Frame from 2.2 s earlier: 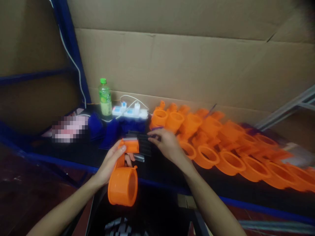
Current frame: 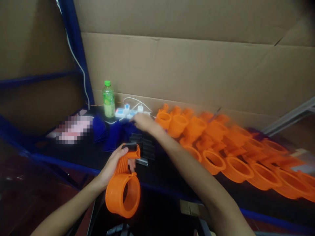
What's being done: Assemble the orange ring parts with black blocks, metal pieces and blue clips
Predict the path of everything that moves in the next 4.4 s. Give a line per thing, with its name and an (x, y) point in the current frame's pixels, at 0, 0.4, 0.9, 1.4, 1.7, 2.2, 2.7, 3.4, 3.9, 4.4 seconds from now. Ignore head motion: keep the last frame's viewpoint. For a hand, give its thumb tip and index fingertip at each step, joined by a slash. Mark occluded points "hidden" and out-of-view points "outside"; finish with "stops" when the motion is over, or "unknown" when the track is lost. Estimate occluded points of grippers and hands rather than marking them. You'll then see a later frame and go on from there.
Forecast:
orange ring part: (123, 186) (124, 178) (129, 178) (129, 181) (129, 183) (126, 190) (126, 186) (127, 180) (133, 186) (141, 180)
black block: (130, 148) (126, 143) (127, 143) (127, 144) (128, 145) (130, 148) hidden hidden hidden hidden
small blue clip: (133, 123) (141, 124) (138, 143) (137, 150) (136, 149) (134, 152) (130, 152) (124, 145) (125, 153) (124, 153)
large blue cover clip: hidden hidden hidden hidden hidden hidden hidden (161, 139) (162, 140) (147, 162)
right hand: (136, 122)/(130, 120) (138, 123)/(135, 122) (143, 147)/(138, 139) (141, 156)/(135, 144) (142, 157)/(136, 144) (140, 167)/(134, 151) (146, 161)/(134, 148) (169, 142)/(172, 138) (170, 140)/(173, 141) (151, 161)/(152, 160)

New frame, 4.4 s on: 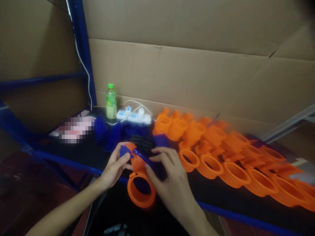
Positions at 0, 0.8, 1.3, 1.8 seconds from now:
small blue clip: (125, 153) (127, 165) (126, 171) (124, 188)
large blue cover clip: (146, 162) (144, 166) (147, 180) (146, 188)
left hand: (130, 152)/(131, 143) (134, 168)/(131, 147) (132, 177)/(134, 147) (130, 196)/(135, 151)
right hand: (150, 161)/(152, 160) (146, 169)/(147, 162) (145, 166)/(142, 159) (145, 173)/(143, 168)

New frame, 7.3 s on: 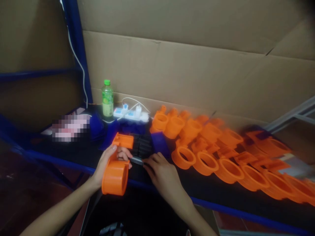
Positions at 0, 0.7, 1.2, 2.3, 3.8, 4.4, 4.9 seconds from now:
orange ring part: (117, 169) (116, 171) (121, 177) (111, 193) (120, 179) (124, 188) (122, 191)
black block: hidden hidden hidden hidden (147, 152) (134, 153) (131, 153)
metal blade strip: (137, 160) (143, 150) (146, 145) (135, 154) (130, 142) (134, 149) (132, 149)
left hand: (118, 144)/(130, 154) (122, 146)/(126, 154) (127, 152)/(129, 150) (127, 163)/(130, 176) (126, 149)/(131, 150) (134, 159)/(137, 151) (131, 156)/(135, 152)
right hand: (147, 163)/(142, 161) (153, 153)/(151, 153) (155, 147)/(153, 148) (142, 157)/(138, 153) (155, 152)/(152, 148) (144, 159)/(140, 154) (140, 160)/(135, 155)

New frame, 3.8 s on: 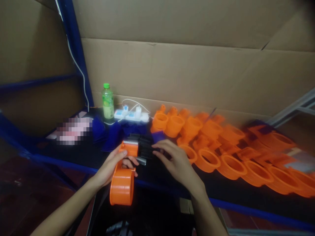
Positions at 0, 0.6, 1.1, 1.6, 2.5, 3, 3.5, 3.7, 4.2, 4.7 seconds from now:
orange ring part: (123, 178) (126, 187) (125, 190) (119, 185) (128, 178) (125, 181) (119, 186) (123, 183) (132, 186) (123, 183)
black block: (148, 151) (135, 153) (132, 153) (130, 151) (128, 144) (127, 146) (126, 148) (126, 146) hidden hidden
small blue clip: hidden hidden hidden (142, 122) (144, 143) (134, 150) (131, 153) (131, 149) (135, 153) (124, 153)
metal blade strip: (130, 142) (135, 149) (133, 149) (129, 147) (128, 142) (127, 143) hidden hidden hidden hidden
left hand: (127, 150)/(132, 150) (135, 159)/(138, 151) (132, 156)/(136, 152) (128, 148)/(131, 154) (130, 147)/(132, 146) (130, 147)/(131, 148) (127, 149)/(131, 151) stops
right hand: (156, 151)/(152, 148) (145, 158)/(140, 153) (141, 159)/(136, 154) (143, 125)/(139, 121) (149, 147)/(146, 144) (141, 158)/(136, 151) (137, 163)/(129, 152) (138, 161)/(133, 148) (142, 162)/(138, 151) (166, 141)/(168, 131)

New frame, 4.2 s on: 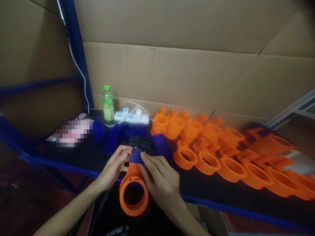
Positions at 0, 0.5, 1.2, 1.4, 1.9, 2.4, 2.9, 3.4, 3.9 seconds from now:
orange ring part: (133, 189) (124, 186) (124, 188) (126, 184) (134, 184) (134, 183) (136, 181) (137, 180) (135, 177)
small blue clip: (136, 156) (125, 156) (126, 159) (123, 154) (120, 151) (118, 150) (118, 151) (117, 152) (117, 165)
large blue cover clip: (160, 143) (160, 143) (160, 143) (162, 143) (138, 161) (136, 158) (138, 157) (138, 155) (140, 167)
left hand: (128, 151)/(133, 148) (127, 150)/(139, 155) (128, 152)/(134, 149) (124, 148)/(132, 145) (125, 149)/(133, 145) (122, 147)/(132, 144) (121, 149)/(128, 140) (124, 150)/(129, 143) (127, 165)/(124, 140)
right hand: (144, 165)/(139, 154) (167, 143)/(169, 134) (171, 145)/(170, 143) (172, 140)/(172, 137) (141, 183)/(142, 173) (146, 175)/(142, 172) (154, 171)/(148, 168) (150, 170)/(145, 169) (147, 162)/(143, 154)

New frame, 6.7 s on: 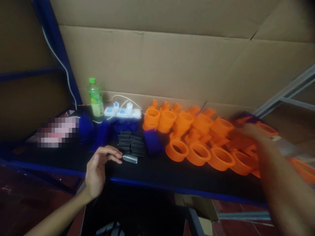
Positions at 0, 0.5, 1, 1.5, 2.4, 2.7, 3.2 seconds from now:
orange ring part: hidden hidden (205, 109) (112, 168) (111, 168) (111, 168) (110, 179)
metal blade strip: hidden hidden hidden (130, 157) (130, 158) (131, 158) (141, 146)
left hand: (96, 152)/(115, 152) (96, 151)/(115, 152) (114, 157)/(120, 147) (110, 148)/(119, 152) (110, 148)/(117, 152) (110, 148)/(117, 153) (113, 150)/(122, 162)

